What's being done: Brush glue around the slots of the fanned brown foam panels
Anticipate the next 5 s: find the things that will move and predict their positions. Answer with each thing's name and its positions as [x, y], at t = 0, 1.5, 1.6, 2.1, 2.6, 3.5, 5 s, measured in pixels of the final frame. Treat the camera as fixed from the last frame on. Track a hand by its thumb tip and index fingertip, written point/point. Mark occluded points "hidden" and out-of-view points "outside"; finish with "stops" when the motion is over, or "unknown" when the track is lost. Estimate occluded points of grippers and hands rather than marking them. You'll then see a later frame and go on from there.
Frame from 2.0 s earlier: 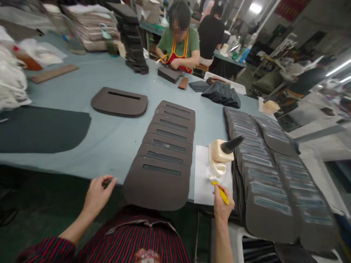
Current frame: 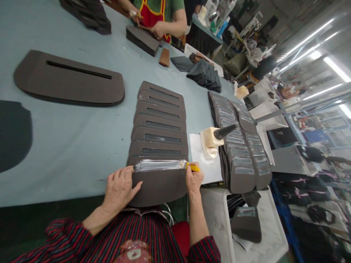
yellow-handled glue brush: [190, 167] [152, 148] [149, 150] [190, 153] [170, 151] [185, 153] [152, 161]
left hand: [140, 179]/[135, 171] [138, 168]/[140, 158] [139, 168]/[140, 158] [140, 168]/[140, 158] [138, 169]/[140, 158] [138, 168]/[139, 159] [137, 173]/[138, 162]
right hand: [188, 165]/[186, 167] [153, 148]/[151, 150] [153, 149]/[151, 150] [189, 152]/[187, 153] [169, 150]/[168, 150] [186, 153]/[185, 153] [154, 162]/[151, 162]

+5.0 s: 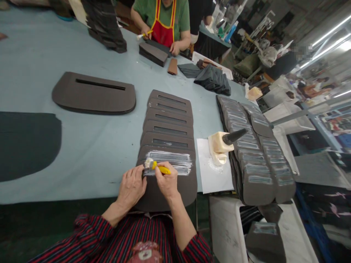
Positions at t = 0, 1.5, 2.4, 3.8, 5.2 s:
yellow-handled glue brush: [157, 167] [159, 146] [197, 148] [164, 138] [194, 143]
left hand: [144, 178]/[145, 167] [149, 158]/[151, 150] [151, 158]/[151, 150] [150, 151]/[150, 145] [151, 151]/[150, 145]
right hand: [159, 168]/[156, 168] [161, 145]/[160, 145] [199, 148]/[198, 150] [167, 139]/[166, 138] [194, 142]/[193, 143]

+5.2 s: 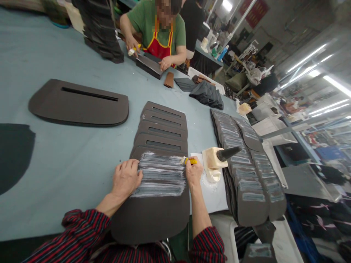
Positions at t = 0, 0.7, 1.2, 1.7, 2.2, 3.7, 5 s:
yellow-handled glue brush: [189, 161] [150, 156] [188, 161] [187, 163] [145, 174] [153, 159] [230, 193]
left hand: [141, 170]/[140, 163] [138, 170]/[139, 162] [139, 170]/[139, 162] [141, 170]/[140, 162] [133, 188]/[136, 181] [143, 167]/[142, 161] unknown
right hand: [188, 160]/[187, 160] [150, 155]/[149, 156] [188, 161]/[187, 161] [188, 162]/[186, 163] [146, 175]/[143, 174] [158, 159]/[156, 158] [230, 191]/[230, 191]

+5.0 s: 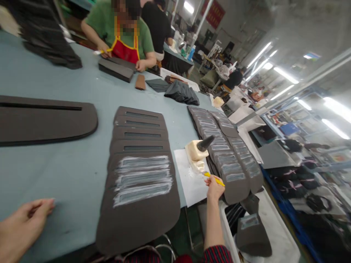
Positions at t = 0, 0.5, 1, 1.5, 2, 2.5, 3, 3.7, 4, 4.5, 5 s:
yellow-handled glue brush: [213, 178] [205, 177] [204, 175] [129, 142] [130, 140] [163, 144] [147, 141] [152, 131] [142, 126] [161, 129] [161, 130]
right hand: [212, 175]/[212, 175] [204, 175]/[203, 174] [202, 174]/[202, 174] [130, 142]/[130, 143] [134, 140]/[134, 142] [165, 143]/[165, 144] [144, 140]/[144, 141] [150, 129]/[152, 130] [140, 126]/[141, 127] [162, 129]/[162, 130] [160, 130]/[160, 131]

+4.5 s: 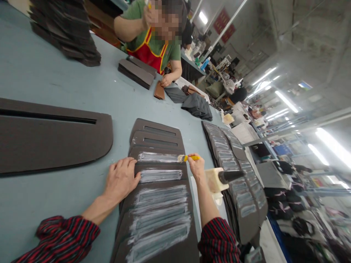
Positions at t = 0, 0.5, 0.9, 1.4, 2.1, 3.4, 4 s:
yellow-handled glue brush: [188, 158] [188, 158] [160, 156] [180, 160] [161, 165] [193, 165] [185, 172]
left hand: [140, 171]/[139, 162] [139, 171]/[138, 163] [138, 171]/[138, 162] [137, 171]/[136, 163] [135, 186]/[138, 176] stops
right hand: [189, 158]/[188, 157] [188, 159]/[185, 159] [164, 157]/[162, 156] [181, 159]/[180, 160] [168, 161]/[167, 163] [196, 167]/[193, 166] [184, 173]/[182, 172]

